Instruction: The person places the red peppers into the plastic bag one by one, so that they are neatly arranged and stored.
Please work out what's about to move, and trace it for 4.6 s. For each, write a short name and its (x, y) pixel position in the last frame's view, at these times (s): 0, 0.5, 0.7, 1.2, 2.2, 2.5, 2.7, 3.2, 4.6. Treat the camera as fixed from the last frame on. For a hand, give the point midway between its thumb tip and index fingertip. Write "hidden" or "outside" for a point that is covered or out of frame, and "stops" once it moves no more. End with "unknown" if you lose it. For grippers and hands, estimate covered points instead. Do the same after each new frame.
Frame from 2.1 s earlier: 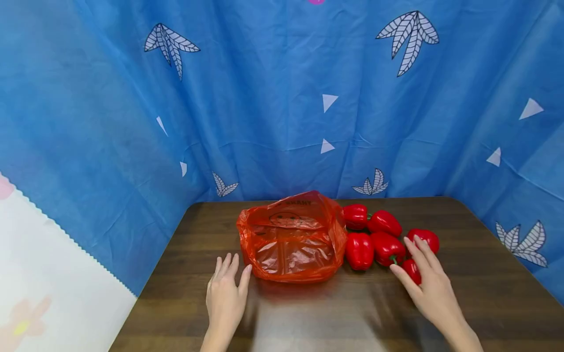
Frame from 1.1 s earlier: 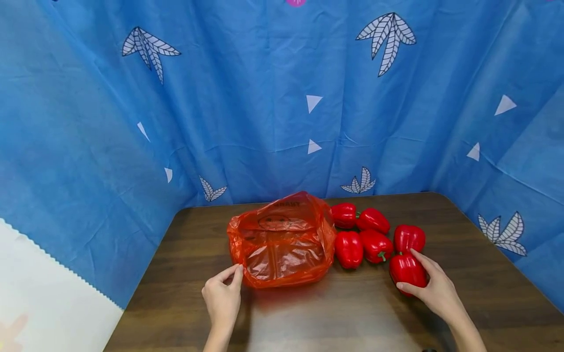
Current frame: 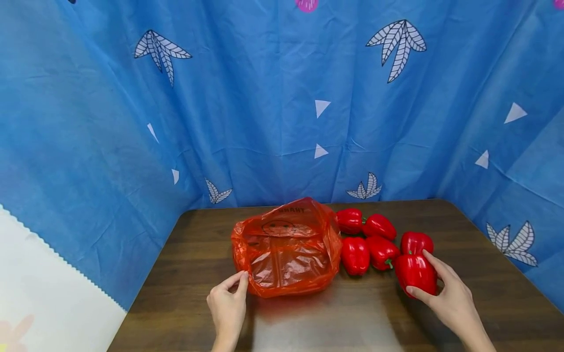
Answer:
red bell pepper: (415, 275) (340, 226) (299, 223) (260, 239) (250, 240) stops
left hand: (243, 275) (245, 275) (245, 275) (247, 276) (248, 276) (248, 276) (248, 276) (244, 274) (231, 273)
right hand: (417, 271) (346, 222) (303, 218) (259, 235) (257, 239) (266, 240) (283, 244) (383, 234) (426, 250)

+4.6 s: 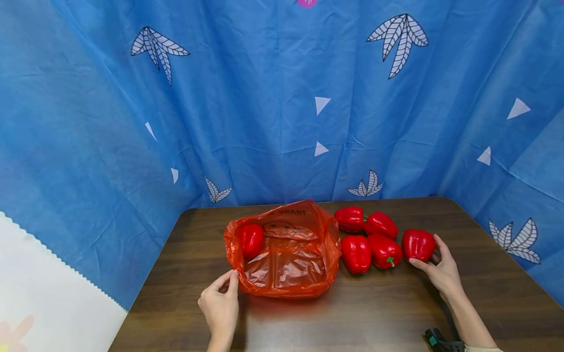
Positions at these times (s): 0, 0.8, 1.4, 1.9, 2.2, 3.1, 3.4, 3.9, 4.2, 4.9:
red bell pepper: (419, 245) (419, 243) (365, 211) (271, 223) (270, 234) (270, 240) stops
right hand: (428, 249) (431, 247) (376, 214) (281, 224) (278, 234) (279, 240) (289, 242) (376, 232) (401, 233) (390, 247)

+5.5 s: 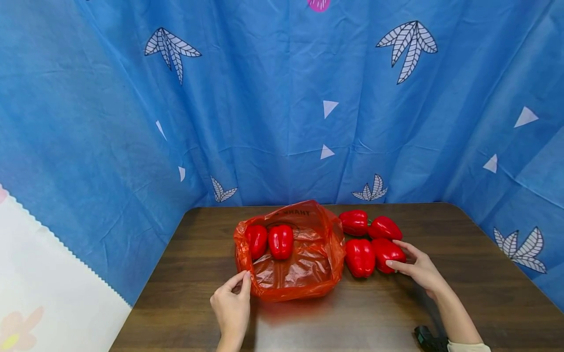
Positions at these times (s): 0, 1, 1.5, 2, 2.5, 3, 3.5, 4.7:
red bell pepper: (388, 255) (356, 230) (278, 249) (268, 268) (264, 270) stops
right hand: (393, 253) (359, 235) (277, 253) (267, 272) (265, 275) (268, 274) (313, 237) (367, 254)

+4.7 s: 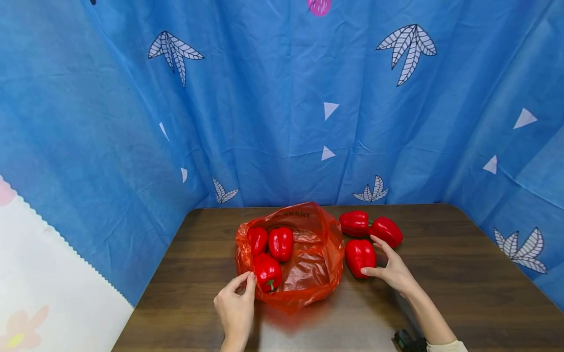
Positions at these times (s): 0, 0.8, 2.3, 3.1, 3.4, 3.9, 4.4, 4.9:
red bell pepper: (360, 258) (361, 257) (294, 258) (294, 268) stops
right hand: (368, 254) (366, 255) (295, 257) (295, 268) (295, 268) (298, 261) (380, 203) (388, 219)

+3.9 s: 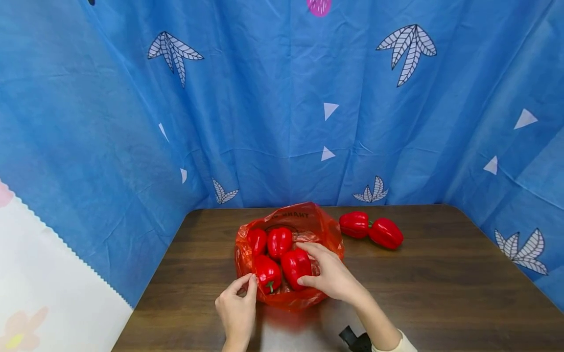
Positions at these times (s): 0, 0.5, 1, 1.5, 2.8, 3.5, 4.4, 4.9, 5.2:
red bell pepper: (385, 234) (385, 234) (385, 234) (385, 234) (381, 215) (322, 198) (304, 230) (304, 235) (304, 238)
right hand: (297, 262) (380, 204) (388, 220) (391, 230) (392, 211) (332, 196) (311, 229) (310, 235) (310, 236)

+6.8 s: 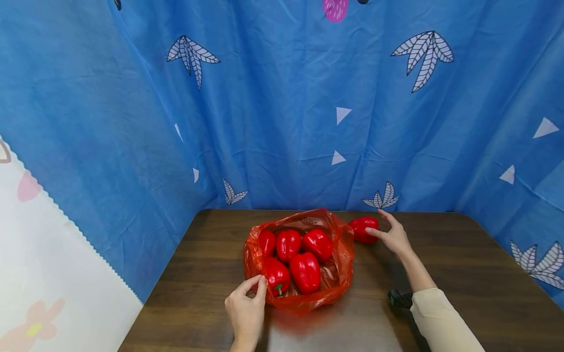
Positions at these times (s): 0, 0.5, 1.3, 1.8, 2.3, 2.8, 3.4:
red bell pepper: (363, 230) (364, 230) (369, 221) (339, 210) (303, 232) (290, 240) (282, 242)
right hand: (375, 219) (372, 227) (380, 219) (350, 209) (311, 233) (295, 239) (287, 239)

